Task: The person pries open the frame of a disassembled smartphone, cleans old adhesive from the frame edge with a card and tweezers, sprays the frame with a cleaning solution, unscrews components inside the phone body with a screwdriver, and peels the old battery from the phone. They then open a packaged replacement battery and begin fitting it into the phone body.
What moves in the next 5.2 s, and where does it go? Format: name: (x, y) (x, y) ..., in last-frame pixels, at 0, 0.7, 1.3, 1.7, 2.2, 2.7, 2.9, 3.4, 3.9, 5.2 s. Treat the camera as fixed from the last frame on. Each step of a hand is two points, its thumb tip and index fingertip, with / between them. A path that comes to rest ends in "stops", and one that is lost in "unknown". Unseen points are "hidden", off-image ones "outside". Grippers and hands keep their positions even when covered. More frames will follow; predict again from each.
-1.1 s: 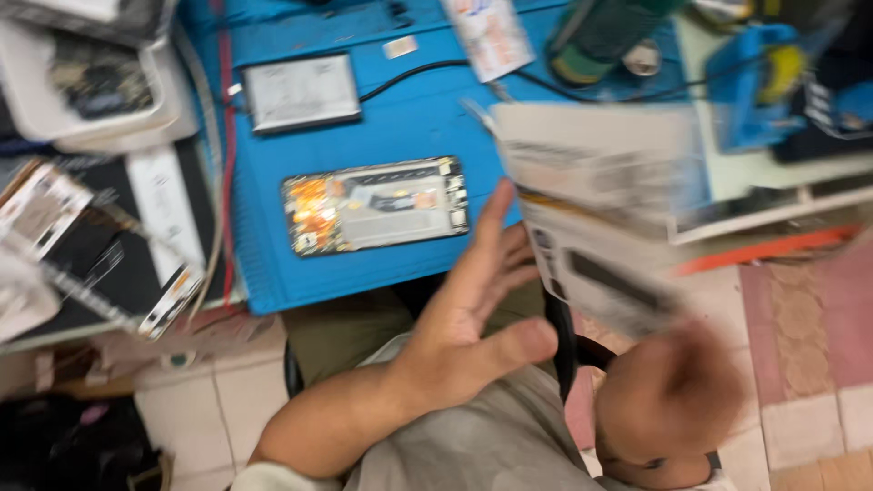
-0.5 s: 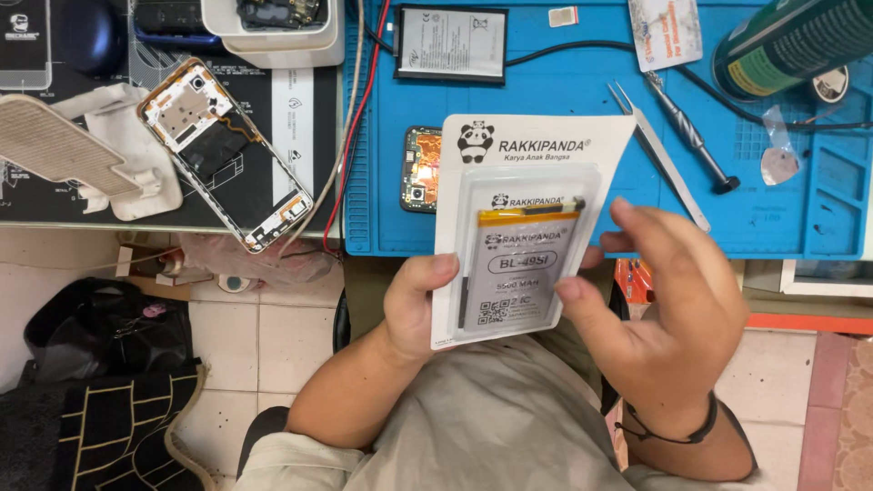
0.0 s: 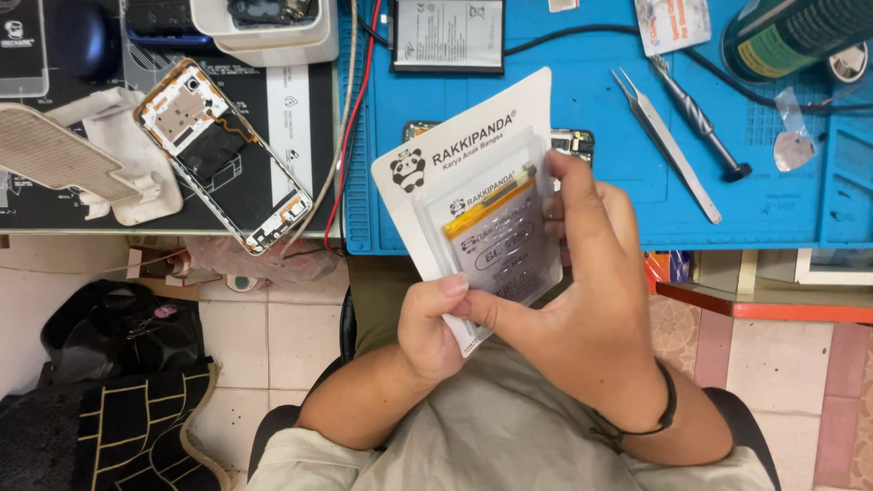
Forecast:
white Rakkipanda blister package: (477, 211) (479, 205) (457, 194) (410, 173) (455, 181) (481, 195) (363, 144) hidden hidden hidden
silver replacement battery with yellow top: (502, 245) (496, 242) (480, 232) (444, 203) (474, 222) (504, 230) (651, 94) (618, 165) (580, 212) (549, 307)
left hand: (462, 287)/(517, 193) (429, 259)/(518, 203) (371, 225)/(474, 172) (346, 219)/(460, 165) (370, 198)/(467, 156) (399, 191)/(459, 153) (266, 180)/(320, 123) (232, 123)/(190, 102) (253, 73)/(199, 21) (566, 321)/(555, 288)
right hand: (462, 302)/(562, 161) (469, 259)/(557, 152) (450, 238)/(541, 108) (454, 314)/(526, 202) (502, 275)/(468, 192) (529, 241)/(526, 166) (695, 82)/(703, 66) (663, 158)/(688, 122) (600, 201)/(633, 175) (605, 271)/(655, 254)

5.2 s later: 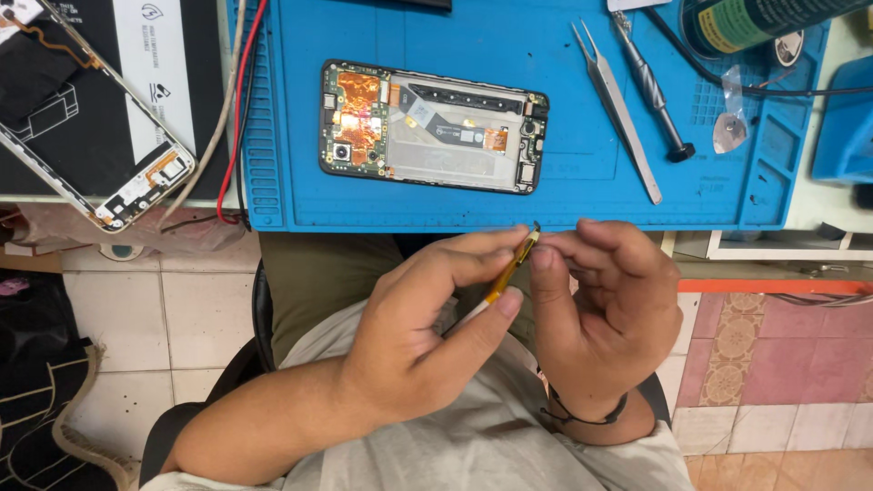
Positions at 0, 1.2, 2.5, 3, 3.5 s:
silver replacement battery with yellow top: (491, 289) (479, 291) (438, 344) (437, 332) (432, 325)
left hand: (509, 305)/(499, 271) (512, 289)/(502, 263) (468, 369)/(466, 352) (460, 348)/(452, 323) (459, 335)/(450, 317)
right hand: (547, 249)/(596, 234) (517, 245)/(567, 228) (508, 343)/(476, 321) (492, 350)/(494, 288) (481, 345)/(479, 310)

